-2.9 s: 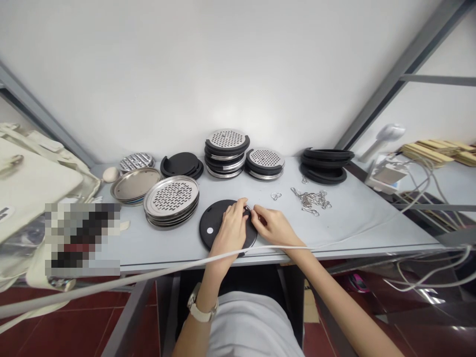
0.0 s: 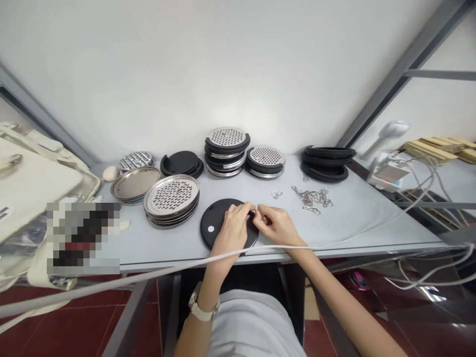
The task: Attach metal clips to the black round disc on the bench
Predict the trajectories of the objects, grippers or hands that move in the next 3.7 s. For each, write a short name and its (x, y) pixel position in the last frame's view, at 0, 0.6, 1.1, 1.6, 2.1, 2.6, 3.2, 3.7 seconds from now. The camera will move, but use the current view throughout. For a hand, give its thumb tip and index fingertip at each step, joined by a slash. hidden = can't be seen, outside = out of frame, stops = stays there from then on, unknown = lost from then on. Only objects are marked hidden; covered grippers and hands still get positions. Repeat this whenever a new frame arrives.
left hand: (247, 216)/(259, 216) (247, 216)/(260, 205) (247, 216)/(261, 206) (248, 217)/(261, 207) (248, 217)/(261, 208) (243, 211)/(254, 202) stops
right hand: (256, 214)/(263, 225) (253, 217)/(257, 224) (254, 215)/(258, 223) (254, 215)/(257, 223) (254, 214)/(257, 222) (257, 211)/(264, 220) (256, 207)/(256, 213) (254, 211)/(253, 216)

